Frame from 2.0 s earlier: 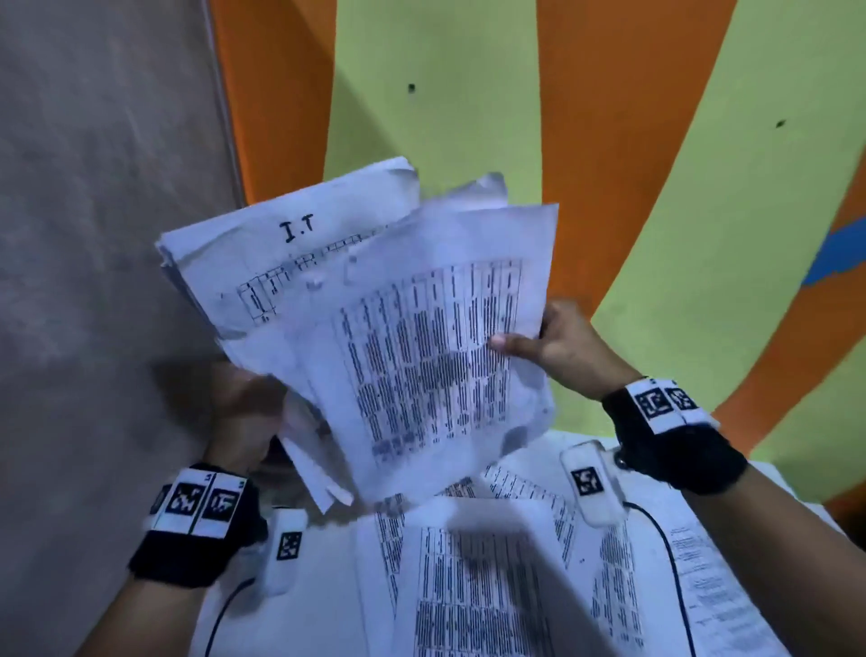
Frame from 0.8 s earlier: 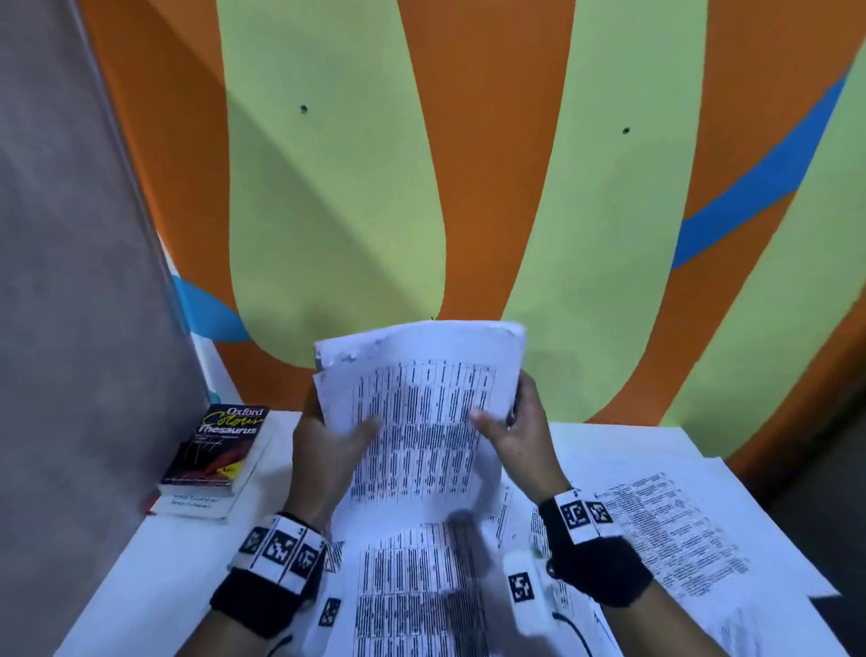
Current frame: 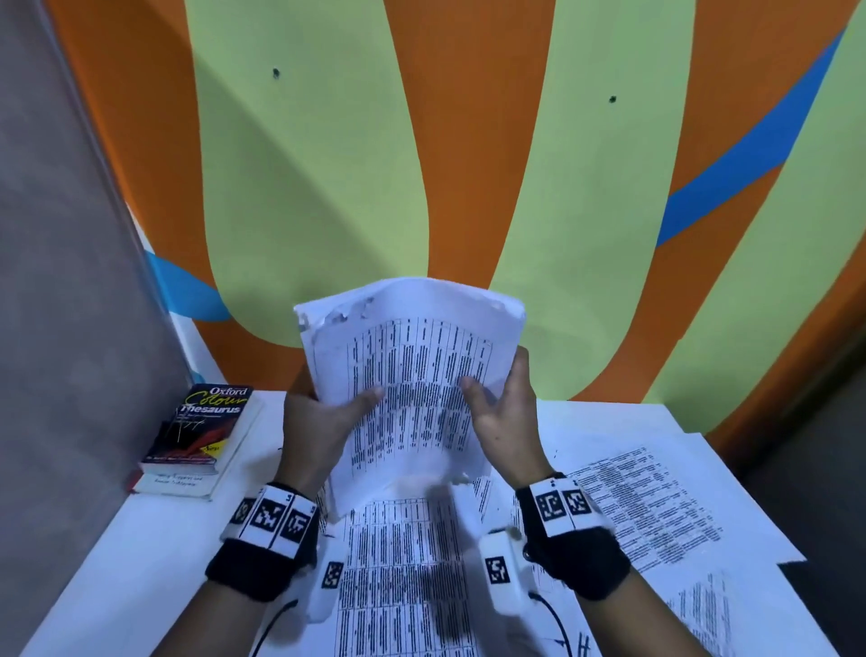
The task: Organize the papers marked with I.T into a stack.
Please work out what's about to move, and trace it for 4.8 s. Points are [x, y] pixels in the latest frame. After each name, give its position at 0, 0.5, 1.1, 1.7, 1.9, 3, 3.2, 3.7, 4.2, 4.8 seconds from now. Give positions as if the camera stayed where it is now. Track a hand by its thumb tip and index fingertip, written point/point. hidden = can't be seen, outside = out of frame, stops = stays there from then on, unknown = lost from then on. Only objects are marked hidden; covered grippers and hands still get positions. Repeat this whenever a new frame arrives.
thick stack of printed papers: [410, 386] [329, 344] [309, 331] [281, 309] [282, 312] [279, 318] [280, 319] [277, 322] [260, 327] [277, 314]
printed sheets marked I.T and H.R: [403, 576] [395, 572] [403, 569] [334, 547] [324, 548] [325, 511] [328, 496] [339, 493] [331, 485] [393, 508]
left hand: [383, 392]/[356, 399] [313, 369]/[304, 381] [289, 365]/[275, 367] [247, 338]/[224, 319] [246, 341]/[227, 328] [243, 348]/[221, 328] [245, 351]/[229, 335] [245, 347]/[226, 325] [226, 351]/[199, 332] [251, 338]/[227, 333]
right hand: [466, 378]/[484, 348] [422, 554]/[479, 478] [456, 521]/[485, 484] [382, 503]/[422, 447] [372, 513]/[410, 467] [367, 482]/[416, 459] [388, 465]/[406, 462] [392, 454]/[411, 446] [392, 444]/[407, 406] [456, 494]/[494, 484]

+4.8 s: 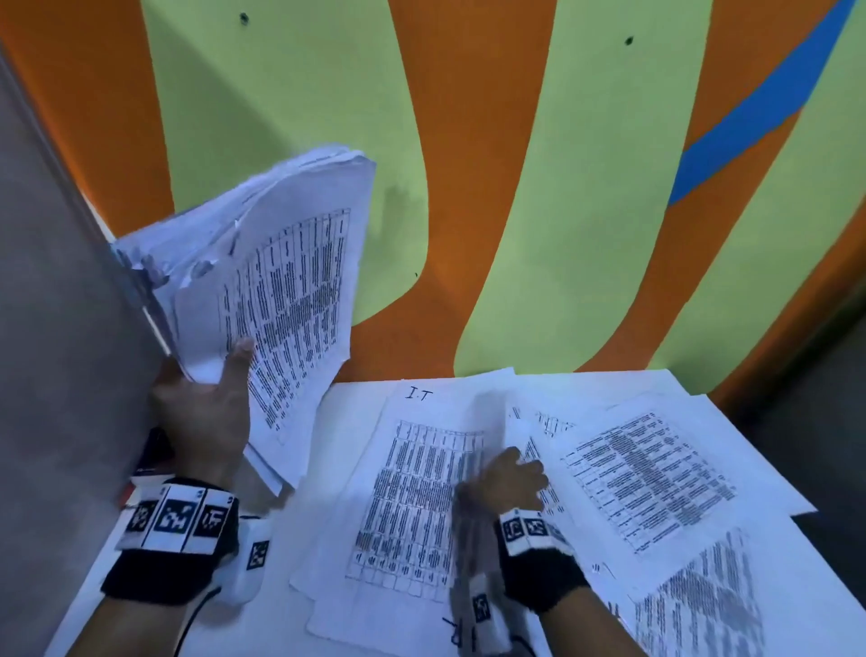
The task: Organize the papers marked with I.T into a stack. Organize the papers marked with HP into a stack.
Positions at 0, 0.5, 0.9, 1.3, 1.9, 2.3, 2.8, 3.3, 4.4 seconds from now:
thick stack of printed papers: [271, 305] [282, 314] [307, 326] [274, 304] [435, 380] [422, 382] [419, 375] [410, 380] [403, 355]
printed sheets marked I.T and H.R: [417, 504] [473, 473] [475, 485] [485, 382] hidden hidden hidden hidden hidden
left hand: [245, 334]/[215, 330] [255, 341]/[222, 330] [284, 336]/[266, 354] [282, 329]/[262, 371] [349, 357]/[380, 374] [394, 389]/[372, 376] [390, 391]/[347, 411] [383, 377]/[360, 356] [373, 358]/[350, 334]
right hand: [474, 479]/[510, 464] [517, 437]/[534, 431] [518, 434]/[532, 416] [541, 340]/[545, 342] [500, 344]/[508, 319] [470, 378]/[502, 332] [494, 343]/[557, 275] [486, 312]/[507, 233] [475, 342]/[482, 317]

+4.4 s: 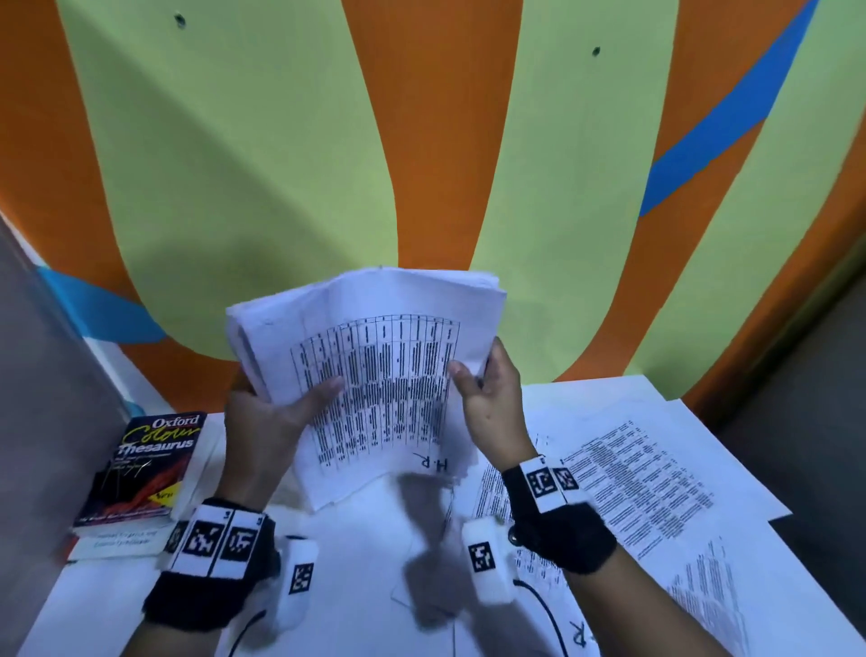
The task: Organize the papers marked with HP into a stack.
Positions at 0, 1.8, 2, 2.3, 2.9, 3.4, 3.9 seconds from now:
thick stack of printed papers: [375, 383] hidden hidden hidden [301, 355] [313, 353] [315, 355]
printed table sheet: [636, 485] [562, 497] [554, 493] [575, 477] [494, 579] [484, 585] [484, 585]
bunch of printed table sheets: [710, 596] [710, 596] [710, 596] [710, 596] [710, 596] [654, 605] [671, 611]
right hand: [451, 364]/[458, 338] [571, 489]/[643, 469] [594, 489]/[650, 444] [610, 443]/[629, 464] [538, 531]/[569, 507] [660, 560]/[690, 544] [709, 569]/[716, 545]

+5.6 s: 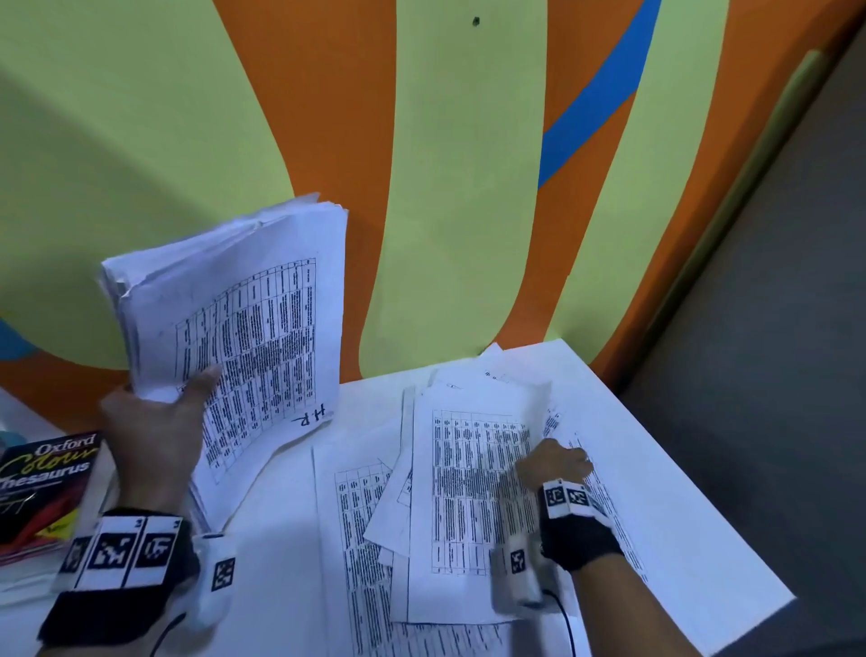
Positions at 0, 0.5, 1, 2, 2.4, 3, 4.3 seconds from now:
thick stack of printed papers: [241, 352] [228, 360] [210, 358] [375, 426] [381, 462] [372, 317] [382, 360]
bunch of printed table sheets: [474, 494] [460, 483] [447, 453] hidden hidden hidden hidden
single printed table sheet: hidden hidden hidden [402, 269] [389, 320] [403, 142] [412, 164]
left hand: [223, 361]/[185, 350] [212, 364]/[184, 377] [186, 372]/[144, 359] [306, 422]/[310, 411] [257, 425]/[302, 412] [263, 354]/[222, 325] [309, 336]/[289, 319]
right hand: [522, 465]/[544, 464] [516, 438]/[533, 446] [512, 422]/[550, 421] [460, 374]/[469, 388] [453, 428]/[454, 429] [449, 316]/[506, 341] [449, 323]/[464, 330]

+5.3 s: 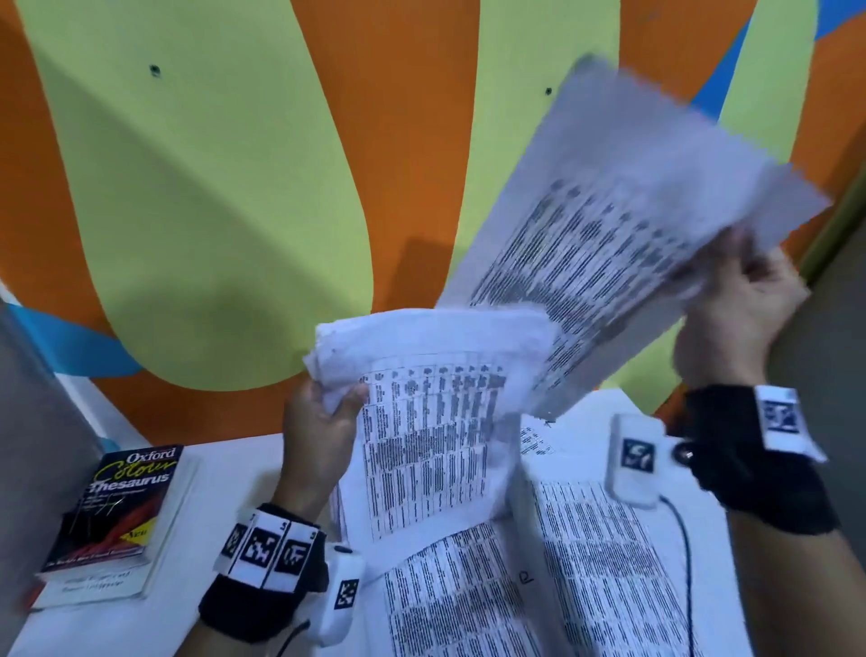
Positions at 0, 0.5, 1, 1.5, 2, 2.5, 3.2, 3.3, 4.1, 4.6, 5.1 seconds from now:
thick stack of printed papers: [426, 433] [390, 416] [389, 414] [437, 440] [434, 396] [430, 395] [421, 416] [419, 415] [347, 393] [315, 386] [338, 379]
single printed table sheet: [616, 244] [636, 298] [520, 427] [447, 440] hidden hidden hidden hidden hidden hidden hidden
left hand: [369, 384]/[363, 360] [328, 361]/[318, 341] [356, 349]/[349, 320] [398, 378]/[411, 351] [385, 368]/[341, 340] [363, 359]/[333, 322] [356, 398]/[336, 362] [356, 398]/[324, 361] [316, 390]/[300, 372] [280, 373]/[265, 355] [302, 380]/[287, 367]
right hand: [741, 205]/[715, 259] [754, 243]/[751, 240] [554, 321]/[548, 328] [505, 332]/[523, 327] [516, 315]/[527, 329] [500, 357]/[527, 346] [494, 389]/[509, 344] [485, 387]/[505, 345] [457, 552]/[506, 502] [468, 583]/[513, 516] [473, 578]/[513, 511]

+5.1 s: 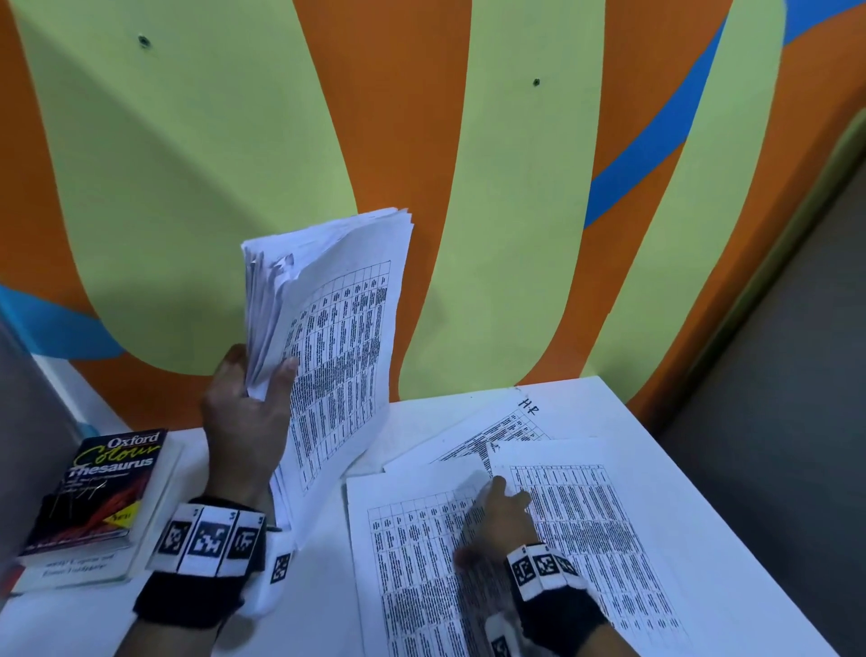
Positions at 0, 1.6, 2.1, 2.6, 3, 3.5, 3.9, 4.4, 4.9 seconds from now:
thick stack of printed papers: [329, 359] [322, 363] [303, 367] [285, 370] [289, 371] [288, 369] [320, 369] [406, 400] [401, 410]
printed sheets marked R: [426, 562] hidden hidden [444, 444] [451, 450] [452, 450] [498, 417] [425, 375] hidden

